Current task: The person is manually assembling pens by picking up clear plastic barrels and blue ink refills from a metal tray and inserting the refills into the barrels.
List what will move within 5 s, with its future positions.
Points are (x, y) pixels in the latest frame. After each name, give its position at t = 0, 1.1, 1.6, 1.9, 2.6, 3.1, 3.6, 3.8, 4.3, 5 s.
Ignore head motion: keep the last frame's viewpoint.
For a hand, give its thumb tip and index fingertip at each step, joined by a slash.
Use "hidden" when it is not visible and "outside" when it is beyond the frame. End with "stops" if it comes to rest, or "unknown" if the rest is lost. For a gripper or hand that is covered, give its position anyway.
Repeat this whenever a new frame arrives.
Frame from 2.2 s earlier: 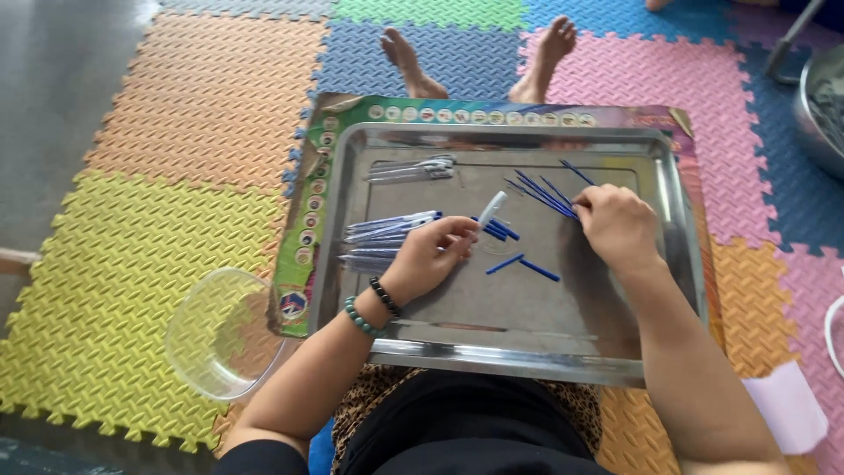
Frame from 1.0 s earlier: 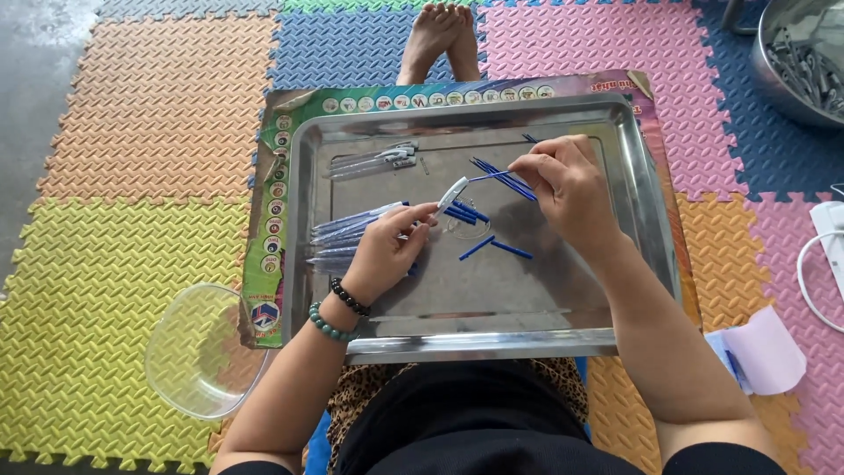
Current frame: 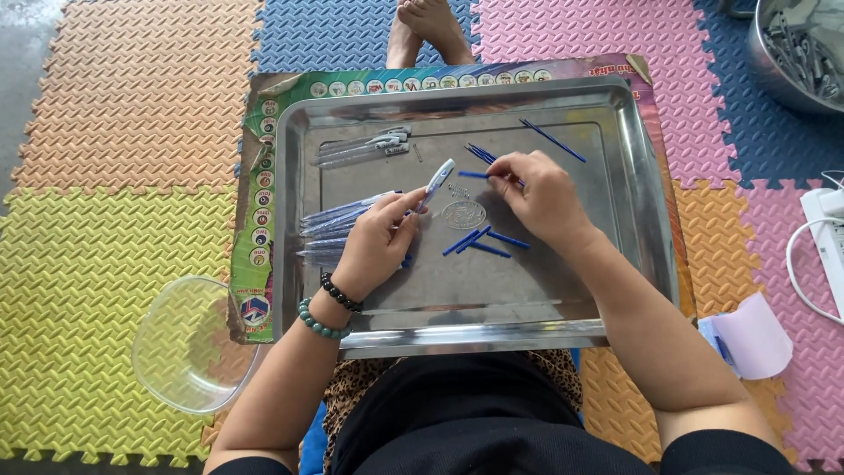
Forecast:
clear pen barrel with white clip: (429, 189) (449, 200) (442, 203) (443, 207) (438, 212) (373, 205) (326, 281) stops
short blue pen plunger: (477, 175) (488, 185) (490, 185) (482, 195) hidden hidden hidden hidden hidden hidden
clear pen barrel with white clip: hidden hidden hidden hidden hidden hidden (376, 151) (374, 153) (425, 200) (429, 194)
left hand: (415, 219)/(423, 185) (416, 221)/(434, 199) (415, 221)/(433, 200) (414, 221)/(431, 201) (418, 223)/(432, 205) (351, 208)/(364, 202) (356, 168)/(356, 158) (355, 175)/(352, 168) (406, 208)/(410, 198) (414, 212)/(423, 193)
right hand: (493, 184)/(494, 176) (495, 184)/(498, 174) (490, 189)/(491, 176) (488, 196)/(480, 190) (486, 198)/(482, 196) (487, 187)/(484, 182) (473, 201)/(472, 194) (479, 199)/(477, 192) (484, 190)/(479, 179) (505, 170)/(503, 162)

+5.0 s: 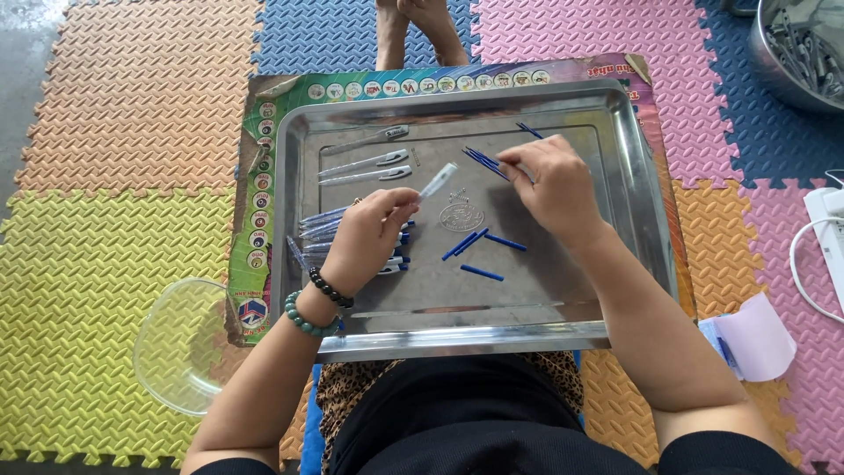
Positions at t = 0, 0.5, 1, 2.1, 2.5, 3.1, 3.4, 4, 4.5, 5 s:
clear pen barrel with white clip: (426, 191) (420, 183) (418, 187) (410, 176) (426, 195) (436, 205) (436, 204) (437, 207) (440, 212) (381, 182)
short blue pen plunger: (459, 245) (459, 245) (459, 245) (461, 247) (483, 172) (479, 185) (481, 181) (478, 192) hidden hidden
left hand: (411, 209)/(420, 190) (408, 208)/(422, 191) (397, 209)/(411, 189) (395, 200)/(411, 182) (405, 213)/(420, 193) (413, 218)/(427, 200) (413, 218)/(425, 199) (415, 220)/(427, 203) (417, 223)/(430, 207) (364, 193)/(381, 180)
right hand: (503, 167)/(501, 159) (520, 168)/(525, 166) (517, 155)/(513, 153) (466, 245)/(466, 240) (490, 173)/(488, 169) (491, 178)/(482, 173) (497, 177)/(489, 170) (489, 189)/(484, 186) (480, 201)/(472, 198) (492, 179)/(491, 172)

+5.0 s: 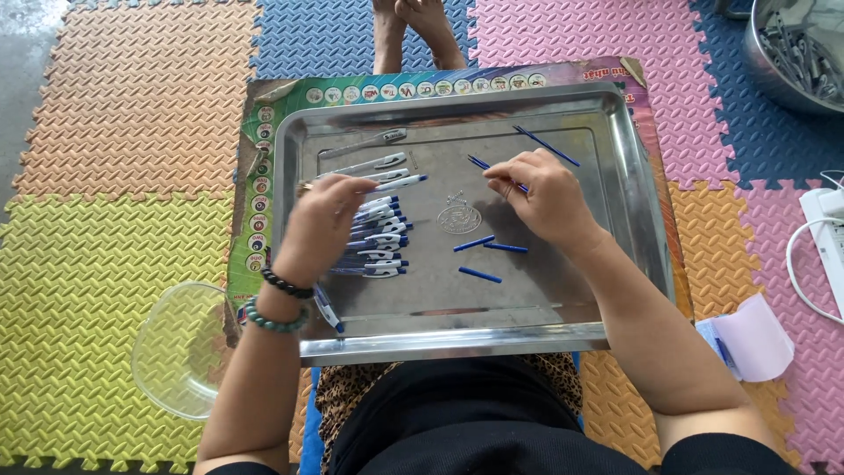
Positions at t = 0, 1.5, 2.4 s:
clear pen barrel with white clip: (380, 186) (351, 195) (351, 195)
clear pen barrel with white clip: (369, 178) (430, 206) (432, 207)
left hand: (362, 196)/(379, 183) (420, 221)/(426, 203) (425, 222)/(431, 202)

